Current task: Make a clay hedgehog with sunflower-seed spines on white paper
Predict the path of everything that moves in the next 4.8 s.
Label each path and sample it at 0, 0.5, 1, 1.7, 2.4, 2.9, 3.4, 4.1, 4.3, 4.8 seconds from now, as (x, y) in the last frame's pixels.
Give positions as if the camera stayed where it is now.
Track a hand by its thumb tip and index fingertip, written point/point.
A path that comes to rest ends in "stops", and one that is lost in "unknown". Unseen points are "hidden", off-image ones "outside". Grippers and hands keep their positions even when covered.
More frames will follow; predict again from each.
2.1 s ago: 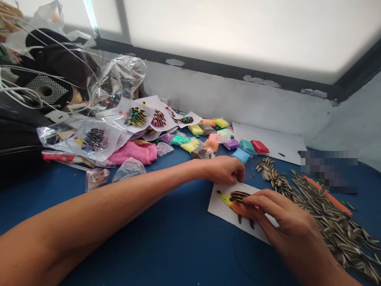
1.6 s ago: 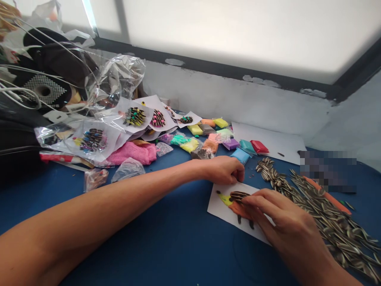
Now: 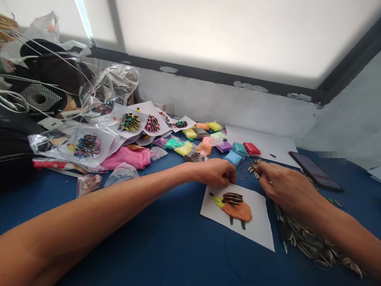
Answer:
striped sunflower seed: hidden (250, 180) (256, 186) (232, 204) stops
striped sunflower seed: hidden hidden hidden hidden hidden hidden hidden (257, 167) (259, 179) (233, 203)
right hand: (264, 175)/(258, 176) (252, 179)/(252, 184) (257, 186)/(257, 190) (239, 210)/(232, 211) (234, 210)/(230, 210) (246, 205)/(240, 202) (267, 175)/(263, 178) (259, 168)/(256, 169) (256, 182)/(254, 181) (247, 212)/(231, 203)

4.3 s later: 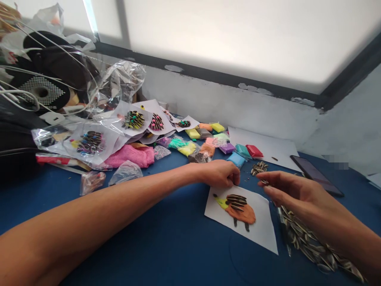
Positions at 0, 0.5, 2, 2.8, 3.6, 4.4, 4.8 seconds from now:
striped sunflower seed: (264, 183) (240, 205) (234, 209) (238, 208) (233, 207) (236, 210) (236, 210)
right hand: (262, 185)/(258, 184) (254, 215)/(237, 205) (245, 210)/(237, 211) (248, 215)/(237, 210) (241, 213)/(234, 212) (256, 209)/(249, 201) (281, 185)/(280, 190)

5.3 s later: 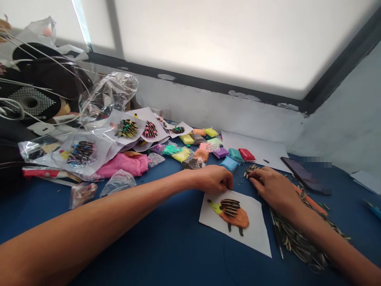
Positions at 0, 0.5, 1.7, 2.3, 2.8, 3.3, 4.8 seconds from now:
right hand: (252, 177)/(249, 177) (253, 176)/(254, 180) (238, 221)/(229, 219) (231, 218)/(227, 219) (234, 219)/(227, 219) (234, 217)/(226, 219) (257, 192)/(249, 189)

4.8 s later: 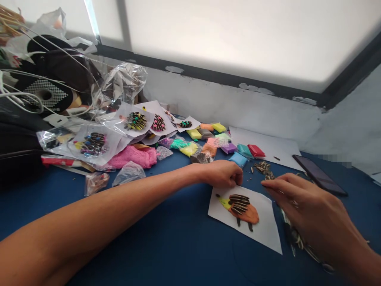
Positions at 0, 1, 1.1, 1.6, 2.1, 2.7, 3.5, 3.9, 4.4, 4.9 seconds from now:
striped sunflower seed: (264, 184) (256, 203) (253, 203) stops
striped sunflower seed: hidden hidden hidden hidden hidden hidden hidden hidden (262, 169) (269, 205)
left hand: (231, 184)/(238, 186) (231, 183)/(238, 187) (231, 183)/(239, 187) (232, 182)/(244, 190) (231, 184)/(244, 197) (231, 183)/(244, 193) (236, 180)/(241, 184) stops
right hand: (270, 189)/(261, 186) (264, 204)/(258, 206) (265, 204)/(259, 207) (262, 203)/(255, 205) (259, 205)/(252, 208) (263, 203)/(254, 204) (287, 183)/(292, 197) (260, 168)/(249, 168) (265, 173)/(262, 171) (276, 205)/(266, 207)

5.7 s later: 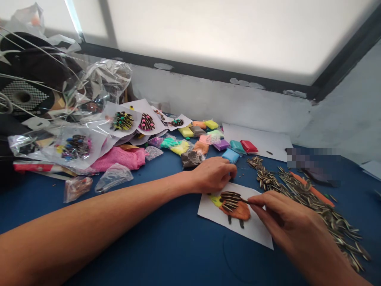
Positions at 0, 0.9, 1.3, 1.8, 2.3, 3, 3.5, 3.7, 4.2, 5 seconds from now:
striped sunflower seed: hidden hidden hidden hidden hidden (257, 182) (261, 193) (255, 200) (246, 204) (243, 203)
right hand: (257, 203)/(247, 204) (251, 203)/(243, 204) (251, 203)/(242, 204) (271, 181)/(268, 183) (257, 172)/(257, 177) (257, 178)/(255, 183) (264, 191)/(258, 191) (258, 203)/(246, 195) (254, 203)/(245, 206) (248, 204)/(242, 207)

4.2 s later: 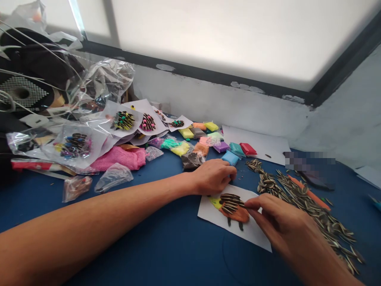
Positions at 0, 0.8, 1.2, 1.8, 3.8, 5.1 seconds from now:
right hand: (253, 206)/(245, 208) (247, 206)/(241, 209) (249, 204)/(246, 209) (250, 207)/(239, 201) unknown

